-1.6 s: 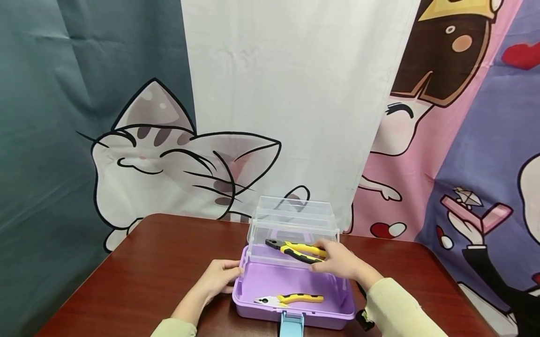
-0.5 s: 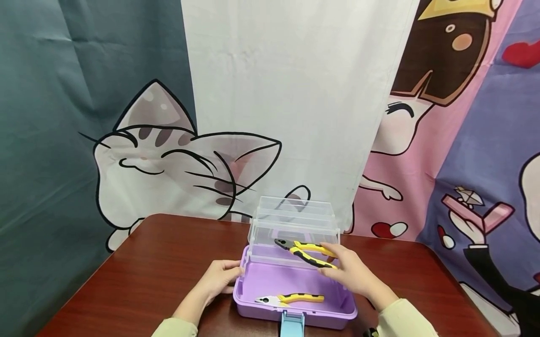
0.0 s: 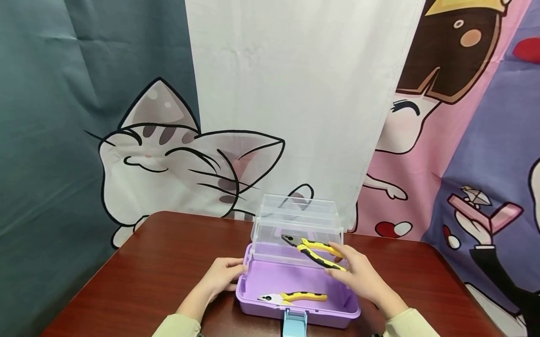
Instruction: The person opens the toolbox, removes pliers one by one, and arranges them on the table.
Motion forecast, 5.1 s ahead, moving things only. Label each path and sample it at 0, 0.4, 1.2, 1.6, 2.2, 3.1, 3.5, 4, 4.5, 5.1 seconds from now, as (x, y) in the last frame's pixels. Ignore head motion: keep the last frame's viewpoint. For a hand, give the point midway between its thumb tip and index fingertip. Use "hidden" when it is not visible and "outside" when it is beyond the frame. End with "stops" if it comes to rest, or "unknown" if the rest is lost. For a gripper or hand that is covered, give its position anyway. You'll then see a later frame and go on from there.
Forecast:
yellow and black pliers with dark jaws: (310, 248) (315, 249) (324, 248) (330, 251) (340, 255) (355, 258) (362, 260) (370, 258) (381, 260) (391, 261)
right hand: (327, 259) (331, 260) (339, 263) (344, 267) (354, 272) (368, 277) (374, 278) (382, 277) (393, 278) (404, 279)

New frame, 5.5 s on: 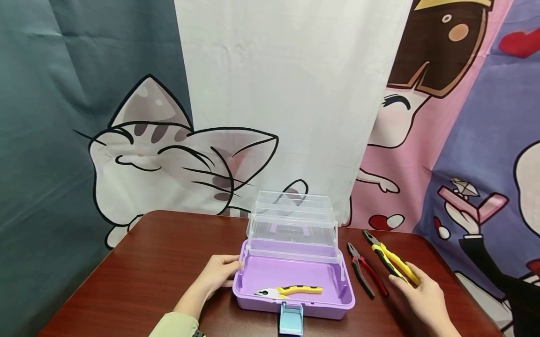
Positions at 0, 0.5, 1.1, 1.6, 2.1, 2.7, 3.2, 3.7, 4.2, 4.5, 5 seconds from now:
yellow and black pliers with dark jaws: (387, 255) (386, 257) (385, 259) (386, 260) (384, 259) (380, 260) stops
right hand: (401, 271) (399, 271) (399, 271) (397, 271) (395, 270) (392, 275) (392, 277) (390, 280) (389, 283) stops

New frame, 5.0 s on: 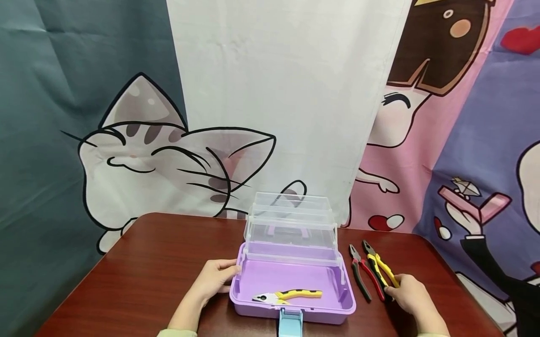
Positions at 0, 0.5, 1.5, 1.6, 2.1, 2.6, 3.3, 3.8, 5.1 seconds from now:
right hand: (391, 288) (389, 285) (372, 267) (367, 265) (347, 263) (336, 265) (325, 265) (314, 272) (300, 297)

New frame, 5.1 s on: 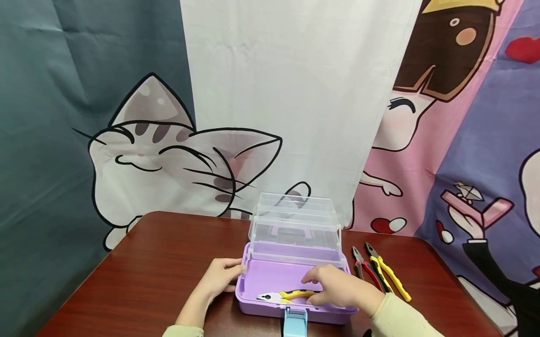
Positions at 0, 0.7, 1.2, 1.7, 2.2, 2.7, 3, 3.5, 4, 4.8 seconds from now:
yellow and black pliers with silver jaws: (291, 297) (291, 297) (291, 296) (290, 293) (290, 294) (291, 293) (291, 289) (294, 286) (299, 280) (302, 273)
right hand: (305, 296) (305, 302) (305, 302) (304, 300) (306, 299) (306, 297) (304, 293) (306, 290) (312, 287) (319, 282)

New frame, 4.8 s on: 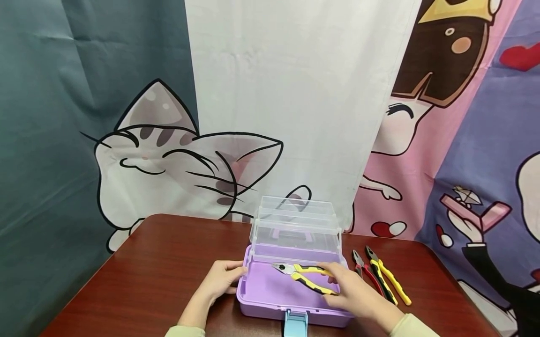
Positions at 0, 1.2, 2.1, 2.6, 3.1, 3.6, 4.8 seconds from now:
yellow and black pliers with silver jaws: (303, 274) (314, 264) (330, 256) (336, 254) (344, 252) (350, 252) (372, 254)
right hand: (319, 284) (329, 275) (345, 270) (350, 269) (356, 268) (364, 269) (385, 271)

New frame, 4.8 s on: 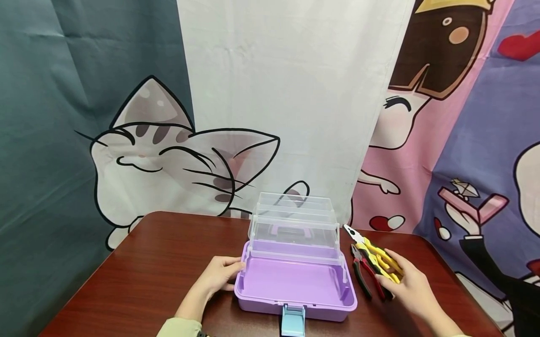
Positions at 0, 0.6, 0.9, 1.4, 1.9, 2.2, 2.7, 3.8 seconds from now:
yellow and black pliers with silver jaws: (370, 249) (375, 250) (378, 251) (383, 251) (388, 251) (390, 250) (395, 251) (401, 254)
right hand: (382, 265) (387, 265) (389, 265) (393, 267) (397, 267) (401, 268) (405, 269) (411, 270)

